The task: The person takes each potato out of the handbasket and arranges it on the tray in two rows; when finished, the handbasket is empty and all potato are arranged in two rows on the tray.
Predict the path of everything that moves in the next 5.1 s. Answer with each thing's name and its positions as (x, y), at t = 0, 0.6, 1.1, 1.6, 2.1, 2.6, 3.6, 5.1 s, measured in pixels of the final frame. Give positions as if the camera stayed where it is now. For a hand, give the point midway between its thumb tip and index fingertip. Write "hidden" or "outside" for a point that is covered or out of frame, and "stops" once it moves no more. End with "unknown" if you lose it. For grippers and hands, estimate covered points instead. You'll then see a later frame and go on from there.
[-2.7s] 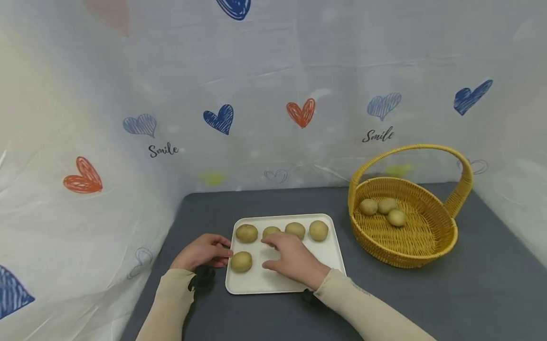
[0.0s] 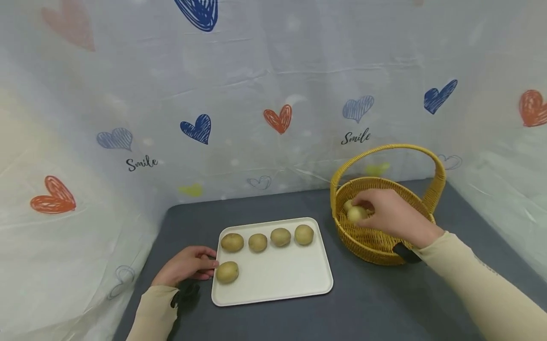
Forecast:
small yellow-brown potato: (356, 215) (278, 251) (258, 262) stops
right hand: (351, 217) (273, 253) (254, 264) (251, 265) (251, 263) (253, 264) (359, 205) (367, 204)

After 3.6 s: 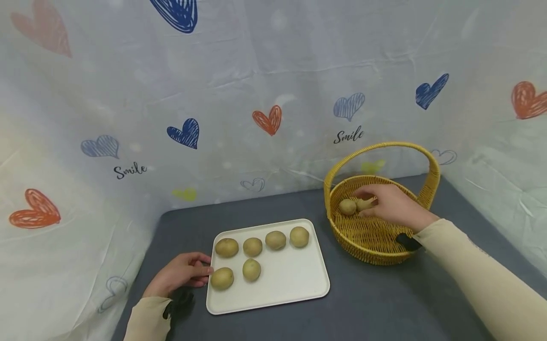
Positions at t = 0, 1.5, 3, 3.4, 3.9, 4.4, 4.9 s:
small yellow-brown potato: (364, 205) (365, 204) (284, 260) (280, 265) stops
right hand: (354, 205) (362, 203) (281, 262) (276, 266) stops

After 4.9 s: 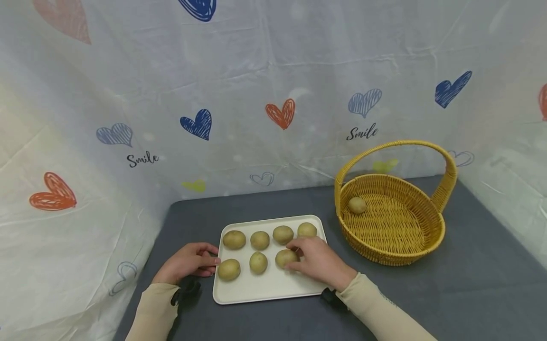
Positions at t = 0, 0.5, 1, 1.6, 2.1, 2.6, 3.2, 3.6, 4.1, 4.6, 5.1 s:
small yellow-brown potato: (356, 206) (356, 206) (356, 206) (356, 206) (356, 206) (356, 205) (359, 205) (357, 211) (332, 239) (313, 255) (312, 258)
right hand: (284, 260) (286, 257) (297, 248) (350, 212) (356, 200) (352, 203) (353, 205) (351, 210) (325, 239) (308, 255) (307, 258)

